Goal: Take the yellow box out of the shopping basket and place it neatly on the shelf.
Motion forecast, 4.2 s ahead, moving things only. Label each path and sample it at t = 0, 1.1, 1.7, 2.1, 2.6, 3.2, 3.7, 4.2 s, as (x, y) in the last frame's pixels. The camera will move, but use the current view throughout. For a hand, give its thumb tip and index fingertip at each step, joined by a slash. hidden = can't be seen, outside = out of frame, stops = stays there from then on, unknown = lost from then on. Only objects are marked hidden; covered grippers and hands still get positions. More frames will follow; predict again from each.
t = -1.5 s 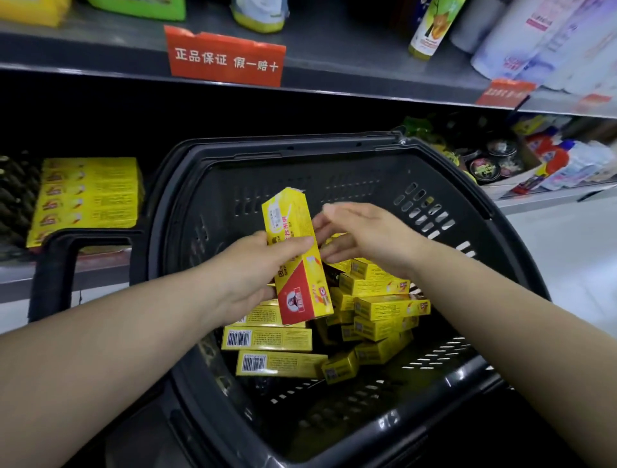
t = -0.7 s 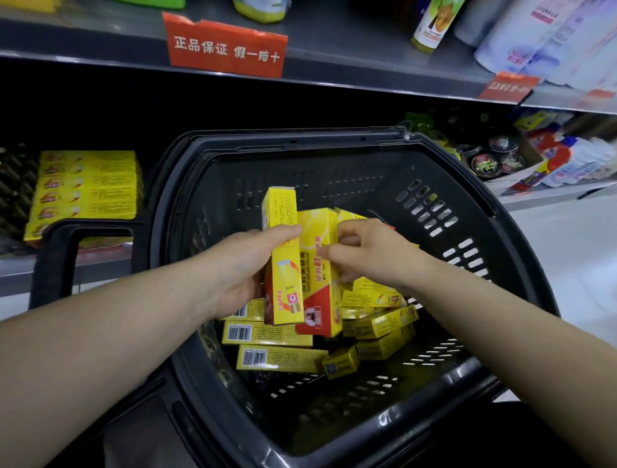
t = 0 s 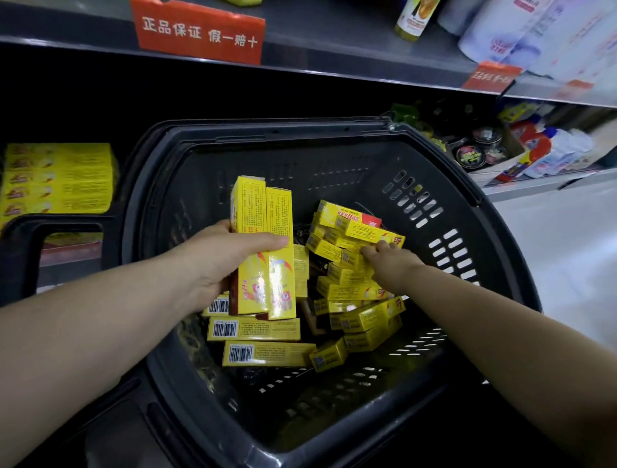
yellow shoe polish box: (250, 246) (256, 240) outside outside outside outside outside outside
yellow shoe polish box: (281, 253) (288, 242) (20, 173) outside outside outside outside outside
yellow shoe polish box: (371, 234) (323, 257) (158, 189) outside (9, 192) outside outside outside
left hand: (289, 244)/(276, 233) (297, 229)/(289, 225) outside/(34, 163) outside outside outside outside outside
right hand: (381, 275)/(364, 246) (303, 182)/(293, 204) (176, 69)/(174, 129) outside/(18, 97) (82, 203)/(82, 175) (100, 210)/(80, 180) (98, 216)/(76, 180) outside

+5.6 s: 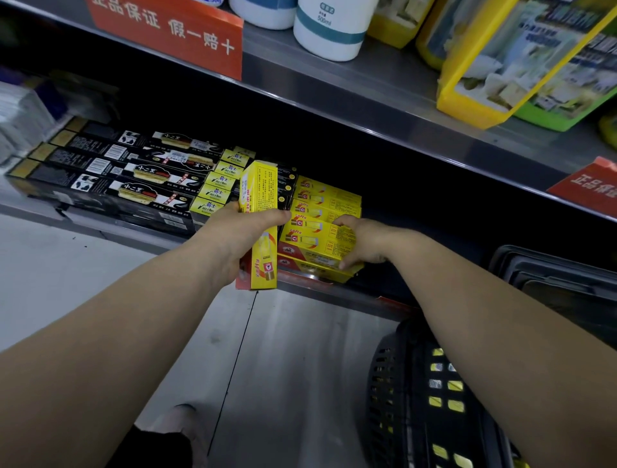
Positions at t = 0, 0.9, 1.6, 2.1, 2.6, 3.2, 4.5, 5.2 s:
yellow shoe polish box: (259, 226) (275, 241) (323, 212) (327, 214) (332, 216) stops
yellow shoe polish box: hidden hidden hidden hidden hidden (607, 395) (565, 378) (568, 378)
yellow shoe polish box: hidden hidden hidden hidden hidden hidden (579, 373) (596, 386)
left hand: (290, 206)/(271, 207) (310, 233)/(281, 227) (292, 227)/(291, 218) (385, 257)/(388, 243) outside (590, 421)/(597, 412) (596, 391)/(573, 379) (598, 386)/(590, 387)
right hand: (337, 268)/(332, 218) (297, 240)/(279, 169) (336, 225)/(341, 205) (365, 226)/(371, 205) outside/(608, 386) (611, 405)/outside (559, 413)/(576, 399) (598, 366)/(595, 381)

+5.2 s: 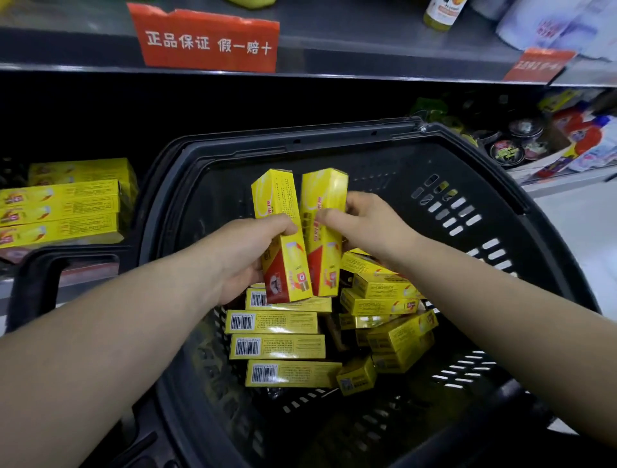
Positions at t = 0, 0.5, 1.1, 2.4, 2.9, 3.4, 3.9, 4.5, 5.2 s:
yellow shoe polish box: (281, 236) (274, 233) (268, 231) outside outside outside outside outside outside
yellow shoe polish box: (324, 232) (304, 234) (297, 232) outside outside outside outside outside (56, 131)
yellow shoe polish box: hidden (372, 242) (373, 235) outside outside outside (45, 163) (51, 170) (58, 178)
left hand: (302, 230)/(304, 234) (311, 236)/(302, 233) (304, 230)/(292, 231) outside outside outside outside outside outside
right hand: (311, 214)/(330, 227) (367, 218)/(369, 208) (361, 230)/(374, 227) outside outside (8, 166)/outside (69, 151)/(64, 132) outside (50, 94)/(80, 104)

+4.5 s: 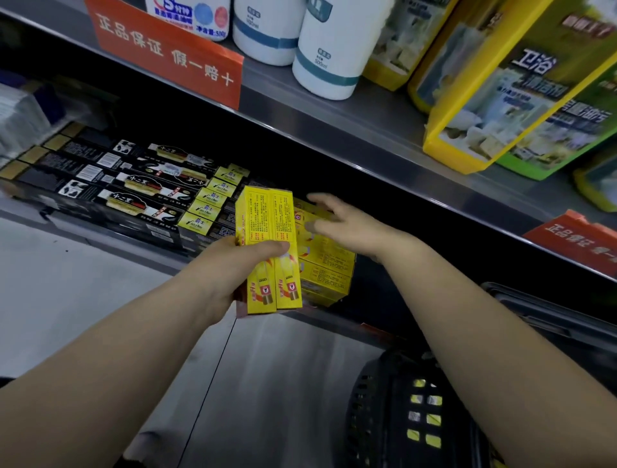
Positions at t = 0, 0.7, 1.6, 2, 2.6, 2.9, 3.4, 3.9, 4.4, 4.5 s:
yellow shoe polish box: (256, 250) (259, 245) (274, 235) (317, 208) (321, 201) (326, 201) stops
yellow shoe polish box: (285, 249) (341, 195) hidden hidden (324, 213) stops
left hand: (288, 245)/(280, 243) (288, 231)/(273, 233) (289, 247)/(261, 231) (270, 225)/(254, 198) (275, 228)/(281, 224) (314, 237)/(316, 231) (508, 386)/(520, 364) outside outside outside
right hand: (303, 223)/(304, 197) (363, 175)/(365, 183) (289, 258)/(267, 197) (332, 216)/(338, 194) (332, 207)/(336, 193) (337, 220)/(354, 190) (518, 375)/(520, 370) outside/(550, 465) outside outside

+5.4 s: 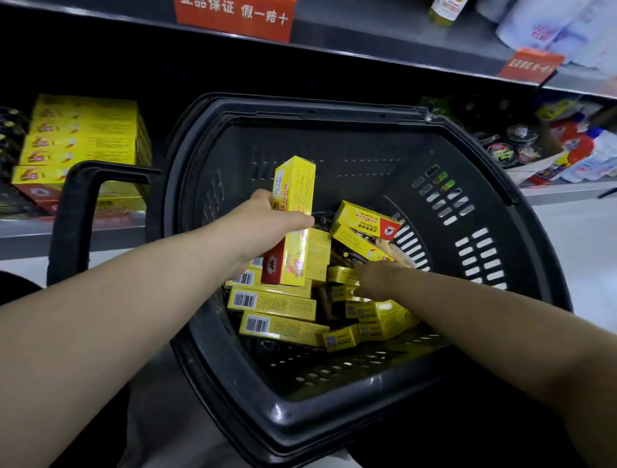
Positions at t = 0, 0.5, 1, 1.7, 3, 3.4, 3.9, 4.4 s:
yellow shoe polish box: (289, 222) (291, 220) (275, 207) (274, 206) outside outside outside outside
yellow shoe polish box: (352, 276) (335, 210) (306, 206) (304, 204) outside outside outside outside
yellow shoe polish box: hidden hidden (370, 295) (337, 277) (158, 127) (2, 81) (69, 140) (71, 163)
left hand: (321, 219)/(286, 204) (320, 212)/(293, 208) (315, 215)/(293, 203) (311, 210)/(290, 202) outside outside outside outside
right hand: (360, 292)/(357, 268) (328, 189)/(331, 203) (336, 293)/(328, 291) (328, 237)/(318, 232) (156, 43)/(170, 72) (23, 42)/(43, 61) (85, 150)/(104, 127) (113, 179)/(105, 145)

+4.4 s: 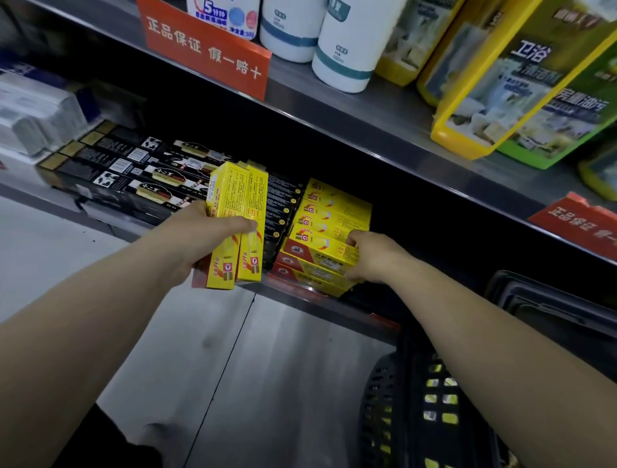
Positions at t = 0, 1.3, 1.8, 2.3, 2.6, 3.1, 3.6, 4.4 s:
yellow shoe polish box: (225, 226) (275, 228) (278, 228) (312, 239) (363, 197) (331, 213) stops
yellow shoe polish box: (253, 224) (353, 223) (329, 231) stops
left hand: (258, 222)/(240, 217) (299, 210)/(297, 226) (305, 209)/(305, 225) (332, 209)/(314, 215) (314, 244)/(318, 231) (320, 260)/(322, 232) (485, 329)/(487, 301) outside
right hand: (344, 275)/(345, 239) (365, 208)/(369, 212) (335, 268)/(337, 222) (319, 250)/(318, 212) (372, 204)/(383, 184) (337, 228)/(346, 207) (538, 324)/(534, 316) outside

